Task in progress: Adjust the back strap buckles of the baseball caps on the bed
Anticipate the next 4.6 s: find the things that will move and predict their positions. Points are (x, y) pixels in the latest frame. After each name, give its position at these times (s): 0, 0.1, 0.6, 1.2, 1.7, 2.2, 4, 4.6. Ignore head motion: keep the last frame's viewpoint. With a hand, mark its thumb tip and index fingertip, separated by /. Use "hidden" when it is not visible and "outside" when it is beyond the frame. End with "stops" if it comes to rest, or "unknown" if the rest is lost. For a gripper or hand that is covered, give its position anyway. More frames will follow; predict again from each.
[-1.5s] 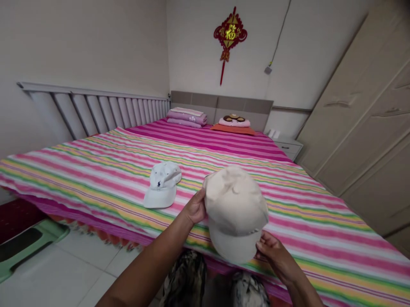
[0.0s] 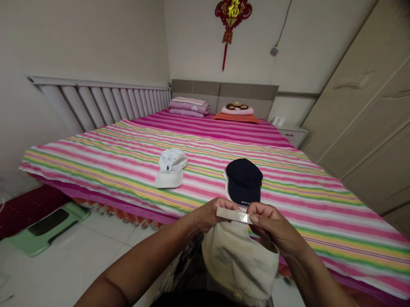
beige baseball cap: (240, 256) (240, 255) (241, 258) (219, 241) (218, 237) (201, 222) (170, 167) (164, 166)
navy baseball cap: (243, 181) (243, 181) (243, 181) (243, 181) (243, 181) (243, 181) (243, 181) (239, 169)
left hand: (240, 222)/(242, 219) (239, 221)/(241, 218) (238, 214)/(234, 217) (207, 187)/(211, 194) (187, 233)/(198, 233) (173, 227)/(179, 217) (162, 180)/(160, 176) (153, 186)/(157, 187)
right hand: (250, 215)/(253, 223) (249, 215)/(252, 223) (252, 212)/(258, 221) (249, 217)/(243, 212) (235, 195)/(232, 197) (234, 209)/(228, 205) (255, 205)/(260, 206) (258, 190)/(262, 190)

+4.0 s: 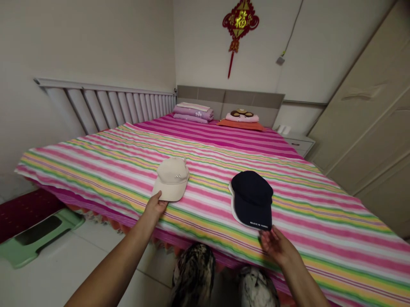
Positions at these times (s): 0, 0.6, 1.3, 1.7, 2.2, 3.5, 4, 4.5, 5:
navy baseball cap: (252, 199) (256, 195) (268, 197) (250, 278) outside (242, 303) (236, 281) (211, 255) (172, 153)
left hand: (162, 192)/(160, 186) (152, 197)/(156, 199) (218, 186)/(238, 193) (231, 227)/(238, 217) (240, 255)/(252, 245) (234, 221)/(233, 221) (196, 240)/(206, 243) (177, 279)/(182, 260) (150, 173)/(152, 166)
right hand: (266, 227)/(272, 230) (270, 210)/(275, 211) (280, 234)/(273, 219) (313, 267)/(271, 254) (277, 247)/(277, 257) (279, 251)/(258, 243) (278, 251)/(274, 249) (254, 220)/(248, 217) (258, 239)/(257, 239)

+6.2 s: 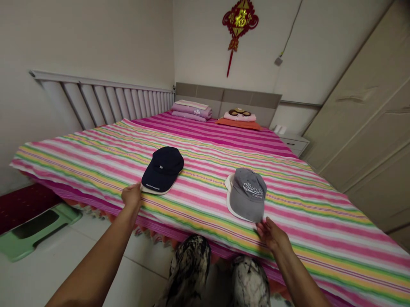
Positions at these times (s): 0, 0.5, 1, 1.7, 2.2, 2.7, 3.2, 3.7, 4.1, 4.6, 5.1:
gray baseball cap with lettering: (248, 194) (248, 194) (250, 191) (270, 226) (267, 290) outside outside (253, 295) (253, 303) (243, 299) outside
left hand: (144, 182)/(141, 186) (223, 203)/(222, 198) (243, 194)/(239, 188) (233, 206)/(243, 209) (239, 244)/(247, 233) (259, 243)/(263, 239) (261, 247)/(255, 242) (257, 240)/(255, 242) (253, 241)/(252, 242) (247, 241)/(247, 243) (253, 250)/(242, 245)

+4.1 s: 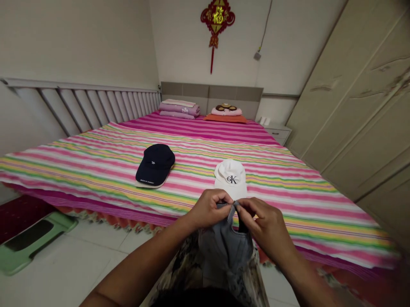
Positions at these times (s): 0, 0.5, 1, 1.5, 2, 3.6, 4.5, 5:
gray baseball cap with lettering: (227, 239) (221, 238) (219, 245) (223, 246) (220, 237) (190, 199) (162, 162) (157, 140)
left hand: (232, 206)/(232, 208) (227, 207)/(228, 209) (230, 210)/(224, 210) (226, 209)/(225, 208) (209, 193)/(208, 193) (176, 205)/(175, 207) (144, 159)/(146, 157) (139, 144)/(139, 140)
right hand: (240, 207)/(236, 207) (238, 210)/(230, 201) (235, 207)/(230, 201) (239, 199)/(234, 200) (246, 197)/(250, 206) (205, 185)/(205, 187) (231, 210)/(233, 211) (235, 205)/(238, 206)

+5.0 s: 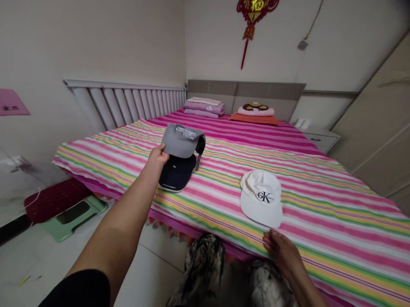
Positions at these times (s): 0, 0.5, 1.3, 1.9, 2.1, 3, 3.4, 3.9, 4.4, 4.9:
gray baseball cap with lettering: (183, 142) (180, 163) stops
white CK baseball cap: (261, 197) (261, 197) (254, 198) (267, 295) outside outside (261, 304) (248, 277) (239, 258) (209, 160)
left hand: (165, 144)/(165, 140) (161, 168)/(163, 166) (209, 188)/(216, 195) (251, 227)/(250, 222) (256, 241)/(256, 235) (265, 261)/(260, 252) (240, 226)/(236, 230) (214, 213)/(219, 218) (208, 280)/(219, 268) (190, 178)/(191, 168)
right hand: (268, 230)/(270, 231) (268, 225)/(271, 227) (269, 227)/(268, 221) (294, 255)/(270, 248) (279, 252)/(280, 264) (280, 254)/(285, 267) (303, 236)/(303, 247) (278, 247)/(275, 238) (264, 208)/(254, 209) (274, 232)/(262, 229)

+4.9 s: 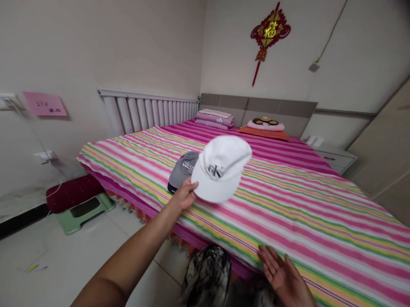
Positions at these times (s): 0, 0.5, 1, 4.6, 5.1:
white CK baseball cap: (220, 168) (192, 167) (189, 170) (203, 176) (203, 176)
left hand: (201, 184)/(202, 174) (178, 176)/(178, 171) (172, 179)/(170, 179) unknown
right hand: (283, 249)/(270, 245) (280, 263)/(271, 257) (280, 263)/(272, 257) (303, 240)/(289, 257) (237, 267)/(235, 273)

